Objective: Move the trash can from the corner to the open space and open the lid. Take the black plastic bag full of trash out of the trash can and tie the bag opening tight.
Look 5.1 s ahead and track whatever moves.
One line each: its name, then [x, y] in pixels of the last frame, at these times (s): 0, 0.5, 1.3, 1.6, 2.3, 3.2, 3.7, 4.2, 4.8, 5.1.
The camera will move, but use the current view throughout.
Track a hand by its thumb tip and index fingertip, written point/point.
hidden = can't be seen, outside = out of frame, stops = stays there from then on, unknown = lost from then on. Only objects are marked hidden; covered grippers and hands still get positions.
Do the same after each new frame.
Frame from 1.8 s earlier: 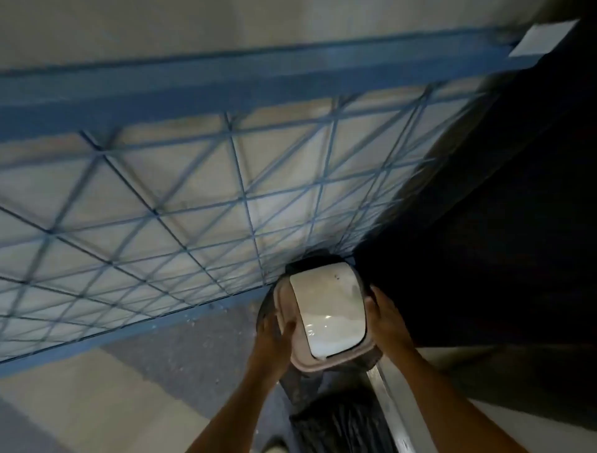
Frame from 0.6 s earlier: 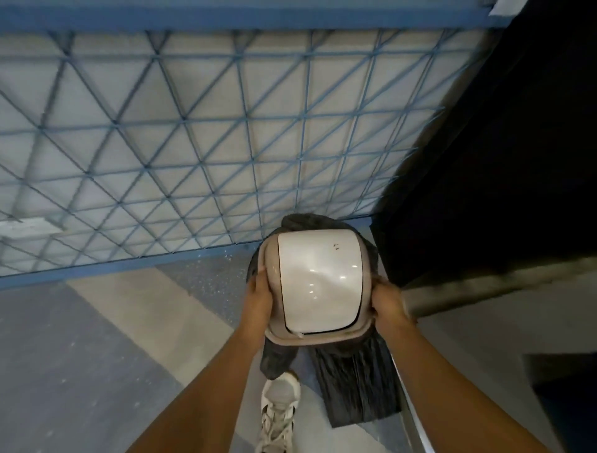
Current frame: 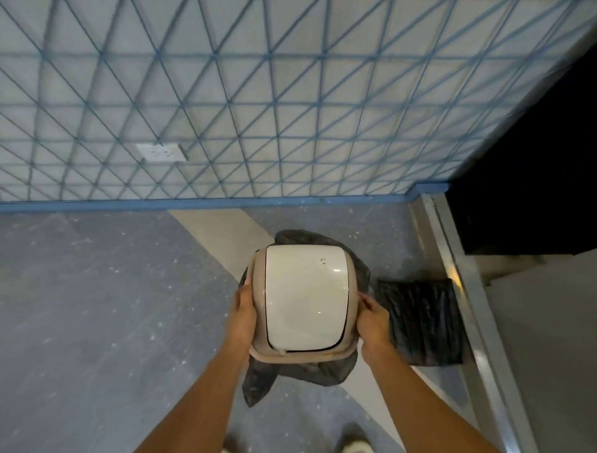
beige plastic trash can: [304, 313] [255, 323] [248, 329] stops
white and beige swing lid: [304, 301] [250, 309] [230, 301] [231, 303] [109, 346] [157, 403] [167, 397] stops
black bag full of trash: [303, 371] [231, 361] [198, 347] [198, 347] [198, 347] [198, 347] [198, 347] [200, 380] [209, 368] [216, 344]
left hand: [247, 278]/[251, 281] [200, 291]/[209, 292] [202, 275]/[187, 266] [229, 284]/[203, 261] [107, 312]/[59, 283] [160, 385]/[137, 373] [147, 376]/[135, 360] [189, 331]/[206, 335] [153, 318]/[155, 311] [137, 314]/[143, 315]
right hand: [356, 302]/[346, 295] [296, 309]/[290, 306] [259, 272]/[281, 263] [244, 276]/[268, 256] [116, 323]/[155, 267] [157, 398]/[174, 363] [185, 397]/[205, 366] [316, 341]/[303, 335] [325, 312]/[323, 309] [345, 303]/[340, 293]

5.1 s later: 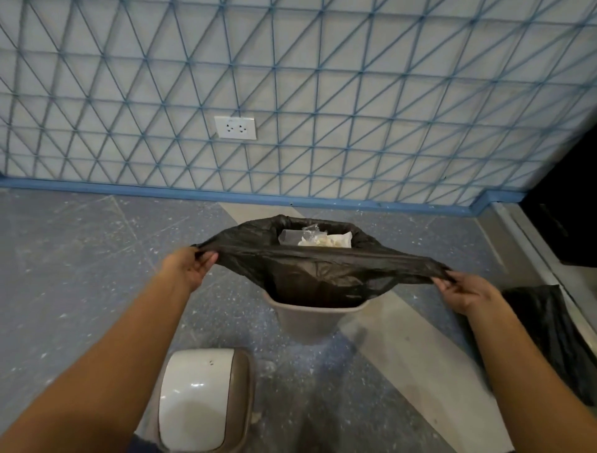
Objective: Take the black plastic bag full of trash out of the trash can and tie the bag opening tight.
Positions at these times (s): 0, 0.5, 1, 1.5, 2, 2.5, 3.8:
black bag full of trash: [312, 264] [319, 265] [326, 260] [317, 266] [312, 275] [316, 261] [322, 179]
left hand: [198, 252]/[207, 249] [198, 246]/[223, 268] [232, 222]/[240, 223] [190, 254]/[203, 249] [190, 283]/[209, 272] [212, 237]/[219, 238] [186, 40]/[207, 50]
right hand: [445, 275]/[434, 269] [447, 277]/[430, 292] [394, 240]/[392, 236] [441, 264]/[437, 263] [394, 333]/[399, 310] [402, 254]/[402, 258] [483, 80]/[479, 78]

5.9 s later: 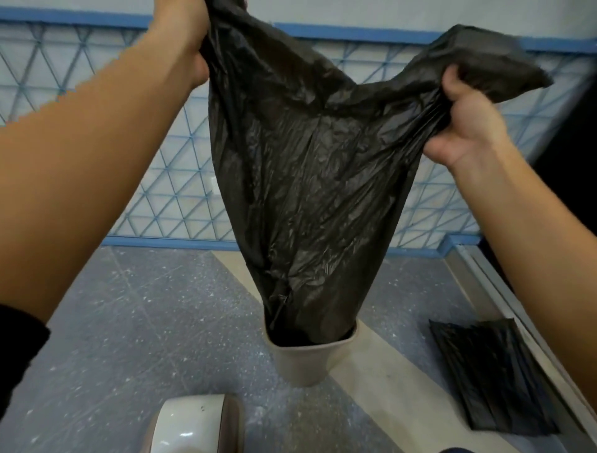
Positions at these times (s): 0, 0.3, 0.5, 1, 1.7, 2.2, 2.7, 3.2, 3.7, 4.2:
black bag full of trash: hidden hidden [315, 232] [321, 224] [317, 177] [322, 176] [324, 209] [322, 237] [317, 257] [314, 273]

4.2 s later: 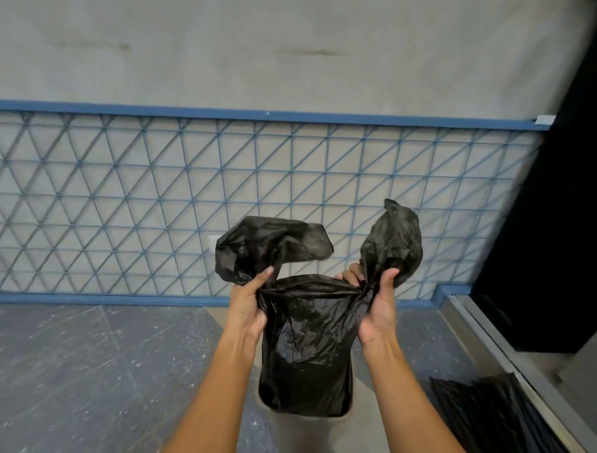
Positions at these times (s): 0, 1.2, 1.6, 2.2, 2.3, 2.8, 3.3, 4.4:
black bag full of trash: [308, 332] [306, 335] [306, 343] [306, 341] [305, 342] [306, 355] [305, 350] [303, 358]
left hand: [277, 265]/[269, 256] [294, 275]/[290, 258] [292, 286]/[291, 287] [306, 280]/[273, 251] [271, 263]/[273, 280] [277, 289]/[286, 284] [281, 272]/[292, 281] [283, 285]/[293, 285]
right hand: [381, 260]/[362, 275] [317, 302]/[314, 301] [325, 314]/[313, 304] [333, 290]/[329, 264] [330, 293]/[325, 266] [313, 312]/[302, 282] [322, 313]/[312, 273] [345, 302]/[319, 320]

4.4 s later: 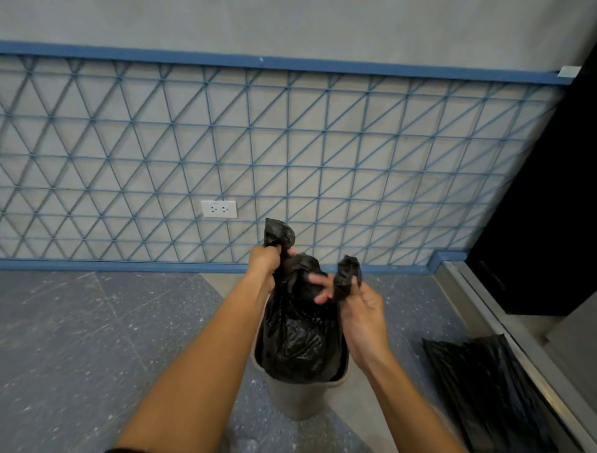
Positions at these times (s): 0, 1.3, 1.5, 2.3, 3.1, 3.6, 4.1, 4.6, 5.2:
black bag full of trash: [300, 322] [308, 319] [307, 310] [312, 322] [304, 319] [304, 313] [315, 311] [312, 313] [307, 325]
left hand: [280, 251]/[291, 251] [301, 253]/[302, 245] [291, 226]/[303, 232] [281, 247]/[294, 254] [246, 208]/[261, 220] [305, 210]/[309, 223] [332, 256]/[305, 241] [320, 233]/[324, 244] [314, 226]/[319, 231]
right hand: [347, 267]/[319, 286] [325, 279]/[334, 257] [340, 230]/[322, 238] [376, 282]/[372, 294] [370, 239]/[375, 231] [315, 247]/[297, 224] [360, 218]/[356, 215] [339, 217]/[336, 217] [311, 283]/[323, 221]

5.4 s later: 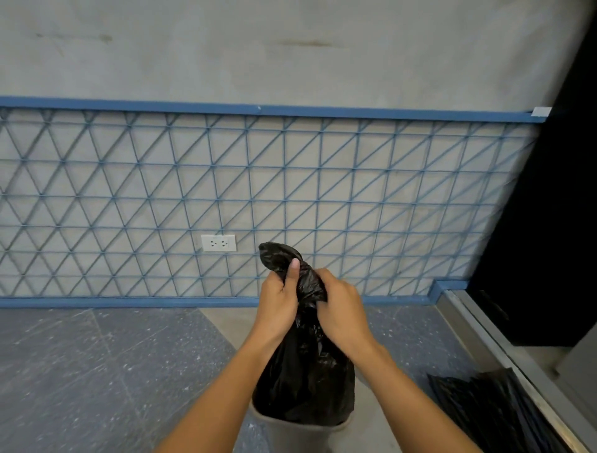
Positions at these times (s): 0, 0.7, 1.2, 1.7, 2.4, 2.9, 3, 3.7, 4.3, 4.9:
black bag full of trash: [304, 355] [307, 359] [304, 360] [304, 364] [301, 362] [298, 367] [298, 364] [300, 370] [300, 366] [298, 362]
left hand: [294, 257]/[306, 275] [300, 265]/[310, 276] [294, 274]/[302, 285] [290, 266]/[301, 281] [258, 275]/[269, 282] [253, 275]/[272, 278] [248, 275]/[267, 279] [280, 293]/[266, 275] [309, 334]/[312, 309] [300, 282]/[311, 262]
right hand: [321, 295]/[310, 272] [334, 301]/[300, 271] [310, 337]/[301, 281] [334, 278]/[314, 286] [362, 368]/[375, 347] [345, 284]/[323, 304] [353, 285]/[335, 300] [383, 341]/[380, 336] [330, 303]/[335, 272] [310, 299]/[319, 279]

